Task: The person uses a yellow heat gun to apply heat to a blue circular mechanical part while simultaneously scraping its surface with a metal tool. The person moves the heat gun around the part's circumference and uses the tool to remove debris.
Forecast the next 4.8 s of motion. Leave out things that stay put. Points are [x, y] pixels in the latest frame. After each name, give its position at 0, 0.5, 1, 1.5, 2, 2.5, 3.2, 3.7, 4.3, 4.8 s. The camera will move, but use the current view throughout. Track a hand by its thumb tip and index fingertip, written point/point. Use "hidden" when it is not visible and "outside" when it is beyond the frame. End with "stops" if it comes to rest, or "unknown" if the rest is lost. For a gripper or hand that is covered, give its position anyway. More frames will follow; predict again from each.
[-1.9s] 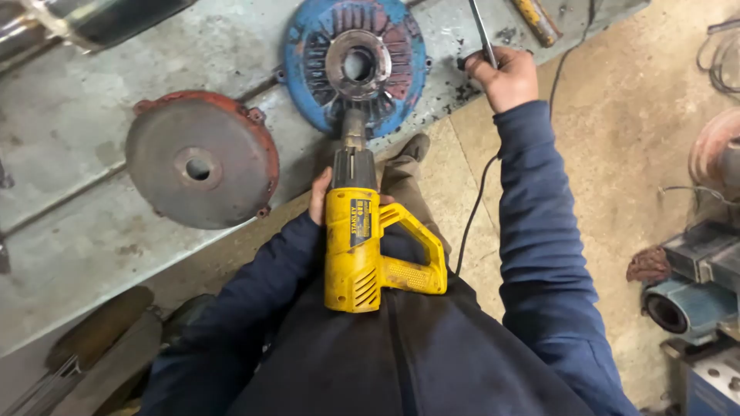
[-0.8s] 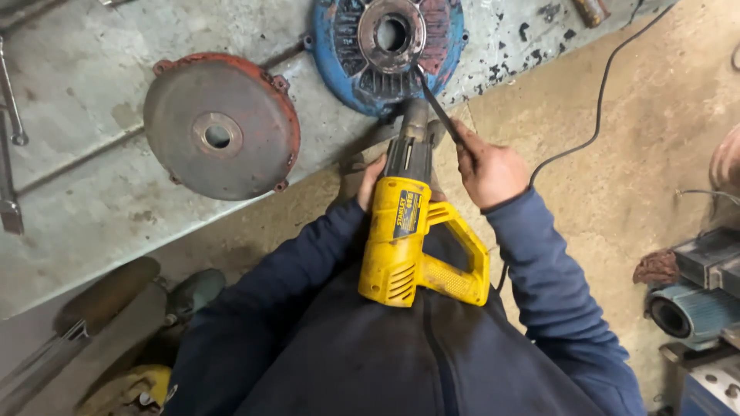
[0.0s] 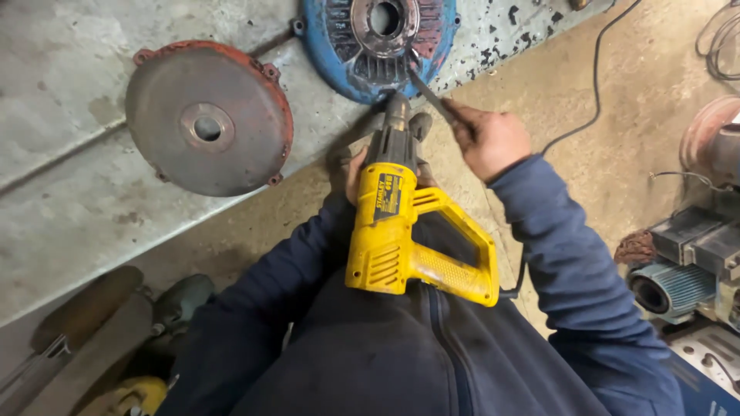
yellow heat gun: [385, 202] [385, 204] [385, 199] [385, 199] [384, 201] [387, 201] [377, 196] [353, 189] stops
left hand: [362, 143]/[411, 152] [364, 137]/[417, 154] [363, 135]/[421, 161] [364, 138]/[415, 149] [362, 135]/[415, 146] [366, 137]/[417, 148] [363, 125]/[413, 150] [353, 118]/[396, 171] [348, 117]/[398, 173] [353, 123]/[400, 180]
right hand: [455, 126]/[444, 102] [455, 124]/[448, 99] [445, 131]/[438, 105] [443, 144]/[436, 114] [446, 138]/[442, 113] [446, 135]/[439, 109] [448, 144]/[442, 106] [452, 136]/[446, 103] [452, 125]/[453, 97] [446, 136]/[445, 113]

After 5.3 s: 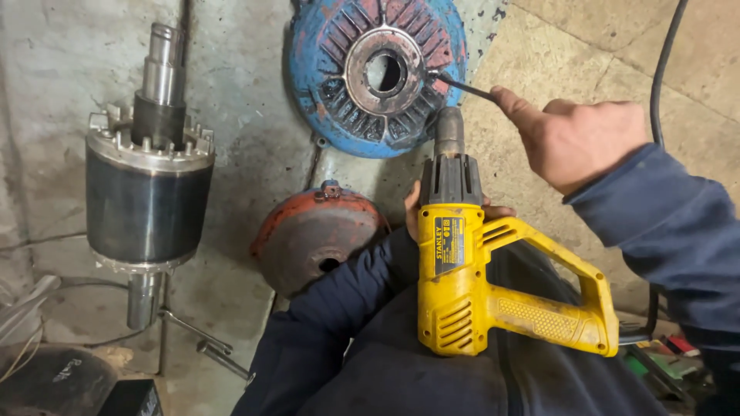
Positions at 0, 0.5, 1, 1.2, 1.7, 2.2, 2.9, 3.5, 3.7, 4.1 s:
flat metal scraper: [478, 92] [471, 100] [487, 95] [493, 108] [473, 115] [493, 103] [474, 112] [482, 113] [483, 110] [494, 101]
right hand: [533, 120]/[495, 80] [512, 131]/[492, 94] [524, 114]/[509, 84] [522, 127]/[500, 103] [491, 133]/[479, 108] [518, 128]/[508, 102] [507, 142]/[488, 107] [503, 131]/[485, 106] [507, 127]/[485, 107] [539, 140]/[511, 109]

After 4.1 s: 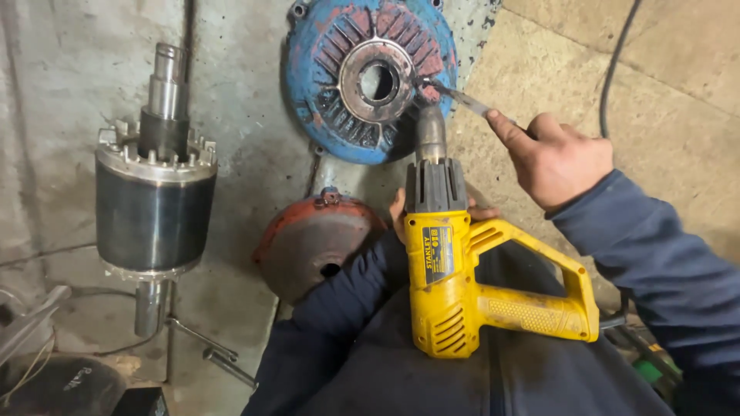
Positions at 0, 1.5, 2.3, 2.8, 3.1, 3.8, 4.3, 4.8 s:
flat metal scraper: [475, 106] [458, 90] [462, 113] [512, 99] [451, 135] [496, 119] [468, 109] [463, 93]
left hand: [394, 183]/[471, 203] [394, 183]/[471, 200] [401, 180]/[476, 198] [396, 188]/[470, 198] [395, 186]/[465, 200] [397, 185]/[461, 183] [396, 181]/[472, 197] [392, 183]/[469, 199]
right hand: [521, 142]/[491, 113] [497, 117]/[469, 95] [479, 142]/[471, 116] [499, 105]/[505, 73] [458, 143]/[450, 119] [486, 122]/[483, 92] [482, 128]/[476, 104] [484, 100]/[490, 74]

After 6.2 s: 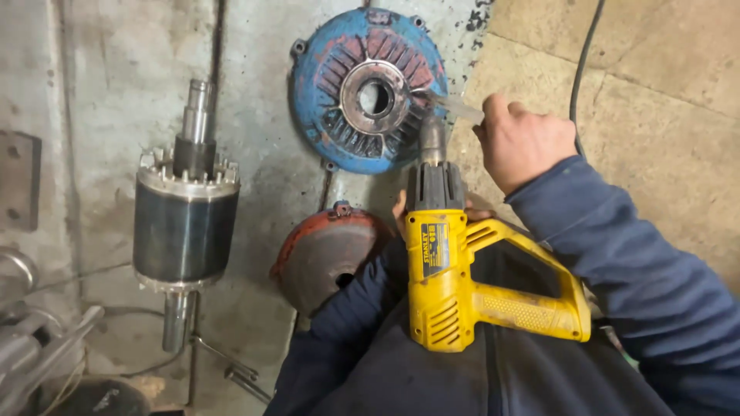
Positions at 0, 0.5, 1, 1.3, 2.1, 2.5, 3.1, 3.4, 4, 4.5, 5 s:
flat metal scraper: [468, 112] [479, 115] [476, 118] [475, 123] [453, 105] [444, 99] [451, 109] [447, 109] [447, 114] [466, 107] [468, 112]
right hand: [478, 127]/[499, 116] [495, 142]/[496, 120] [492, 138]/[494, 124] [488, 141]/[490, 128] [474, 121]/[468, 103] [468, 115]/[487, 102] [493, 129]/[476, 91] [494, 132]/[477, 97] [480, 124]/[474, 108] [487, 116]/[499, 115] [493, 129]/[491, 111]

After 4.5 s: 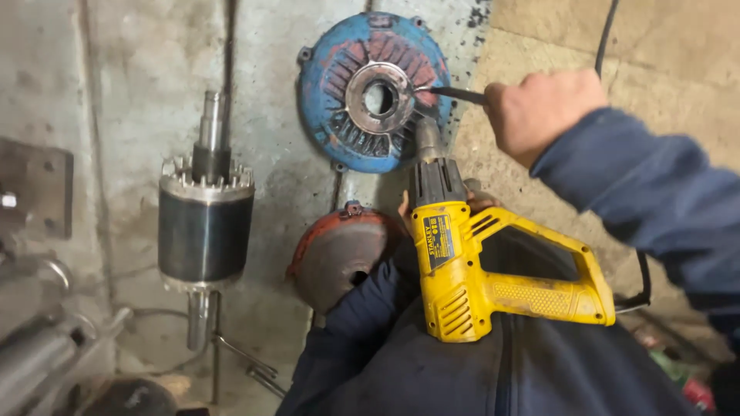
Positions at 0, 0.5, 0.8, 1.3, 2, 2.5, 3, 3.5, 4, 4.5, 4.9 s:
flat metal scraper: [467, 96] [471, 102] [476, 98] [487, 80] [485, 103] [491, 101] [487, 49] [464, 93] [461, 90] [478, 75] [478, 75]
right hand: [488, 102]/[501, 103] [496, 117]/[494, 101] [504, 113]/[501, 95] [505, 101]/[509, 78] [498, 130]/[500, 121] [490, 107]/[485, 101] [499, 66]/[495, 78] [479, 110]/[481, 106] [476, 109]/[480, 104] [491, 93]/[498, 91] [504, 88]/[514, 91]

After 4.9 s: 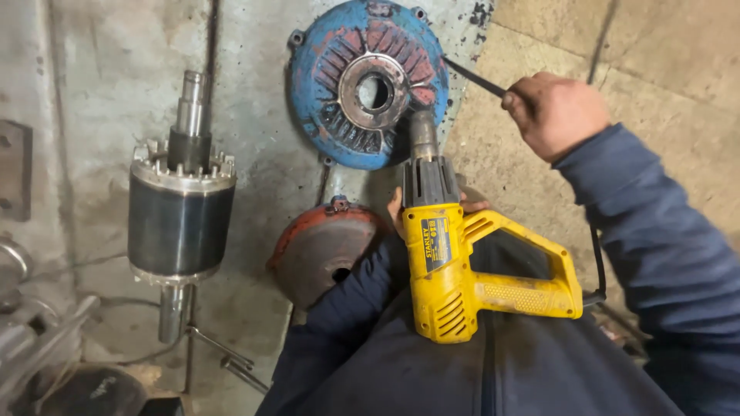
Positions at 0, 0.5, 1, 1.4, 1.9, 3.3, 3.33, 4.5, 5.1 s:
yellow heat gun: [437, 243] [438, 246] [441, 243] [439, 247] [446, 253] [549, 220] [552, 221] [501, 229] [480, 229]
flat metal scraper: [482, 82] [464, 71] [447, 92] [445, 86] [448, 73] [476, 51] [479, 50] [506, 131] [512, 128]
left hand: [394, 185]/[461, 198] [398, 187]/[467, 198] [401, 191]/[469, 204] [399, 189]/[473, 201] [402, 196]/[475, 205] [482, 189]/[553, 172] [484, 189]/[556, 170] [441, 179]/[501, 164] [433, 178]/[494, 169]
right hand: [509, 99]/[517, 102] [488, 63]/[520, 54] [463, 95]/[497, 86] [467, 88]/[477, 67] [479, 62]/[491, 54] [490, 49]/[484, 30] [490, 48]/[486, 28] [539, 145]/[513, 123] [542, 140]/[514, 118]

